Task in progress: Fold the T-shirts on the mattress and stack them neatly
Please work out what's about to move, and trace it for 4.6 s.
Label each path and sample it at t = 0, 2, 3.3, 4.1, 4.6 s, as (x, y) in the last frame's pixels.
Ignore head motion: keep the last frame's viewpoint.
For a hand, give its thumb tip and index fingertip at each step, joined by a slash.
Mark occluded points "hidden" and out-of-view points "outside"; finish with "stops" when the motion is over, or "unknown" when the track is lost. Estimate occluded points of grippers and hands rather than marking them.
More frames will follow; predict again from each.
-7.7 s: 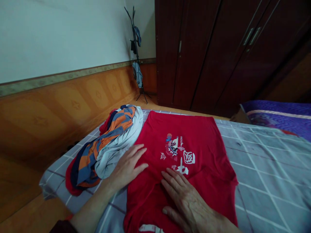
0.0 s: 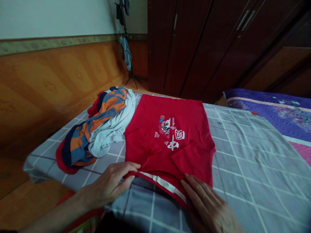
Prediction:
red T-shirt with white print: (170, 141) (170, 118) (172, 114) (171, 133) (171, 133)
left hand: (131, 176)/(138, 174) (158, 92)/(157, 94) (139, 113)/(143, 117) (168, 135)/(170, 125) (167, 140)/(169, 124)
right hand: (196, 210)/(181, 188) (193, 100)/(195, 105) (215, 126)/(208, 128) (179, 141)/(179, 130) (173, 131)/(178, 121)

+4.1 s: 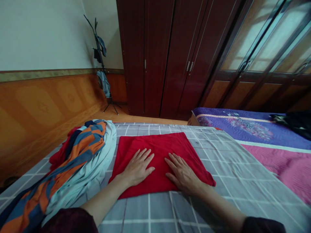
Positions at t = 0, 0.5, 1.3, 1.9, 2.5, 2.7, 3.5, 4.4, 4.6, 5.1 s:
left hand: (154, 170)/(155, 156) (154, 175)/(154, 155) (145, 159)/(142, 147) (146, 158)/(143, 147) (147, 158)/(144, 146) (146, 159)/(142, 147) (145, 158)/(144, 149) (144, 160)/(143, 149) stops
right hand: (167, 175)/(164, 160) (159, 163)/(162, 149) (150, 149)/(151, 140) (136, 136)/(138, 133) (136, 134)/(138, 132) (136, 134)/(137, 132) (132, 143)/(136, 134) (184, 143)/(187, 137) (187, 152)/(186, 144) (209, 180)/(213, 185)

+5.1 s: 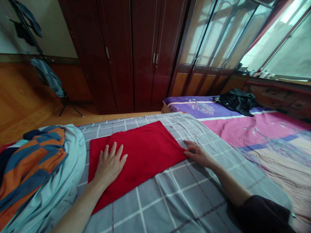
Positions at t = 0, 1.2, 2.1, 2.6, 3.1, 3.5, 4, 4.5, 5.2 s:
red T-shirt with white print: (136, 157) (134, 150) (140, 152) stops
left hand: (124, 156)/(122, 146) (145, 169)/(145, 159) (147, 177)/(142, 156) (148, 177)/(142, 157) (148, 177)/(142, 156) (149, 177)/(142, 156) (150, 176)/(143, 156) (167, 167)/(155, 146) (148, 165)/(141, 148)
right hand: (184, 152)/(187, 155) (153, 166)/(145, 160) (162, 160)/(161, 145) (144, 169)/(142, 151) (150, 149)/(151, 135) (152, 133)/(156, 125) (151, 150)/(150, 139) stops

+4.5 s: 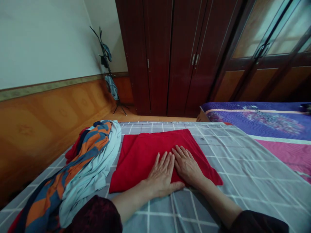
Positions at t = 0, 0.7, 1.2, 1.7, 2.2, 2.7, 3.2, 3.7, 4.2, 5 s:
left hand: (185, 185)/(175, 156) (163, 173)/(160, 153) (136, 150)/(129, 142) (137, 144)/(130, 137) (142, 139)/(135, 132) (152, 140)/(145, 132) (166, 143)/(162, 133) (174, 141)/(174, 135) (166, 141)/(164, 133) unknown

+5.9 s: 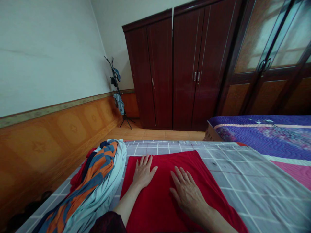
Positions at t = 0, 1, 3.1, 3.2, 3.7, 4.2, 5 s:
red T-shirt with white print: (168, 189) (168, 189) (168, 190) (166, 189) (144, 187) stops
left hand: (156, 167)/(152, 157) (155, 167)/(152, 156) (120, 186)/(124, 176) (119, 185)/(123, 177) (118, 181)/(125, 180) unknown
right hand: (172, 188)/(170, 173) (157, 176)/(161, 164) (213, 197)/(213, 203) (205, 193)/(208, 193) (143, 176)/(142, 176) (125, 217)/(119, 203) (123, 230)/outside

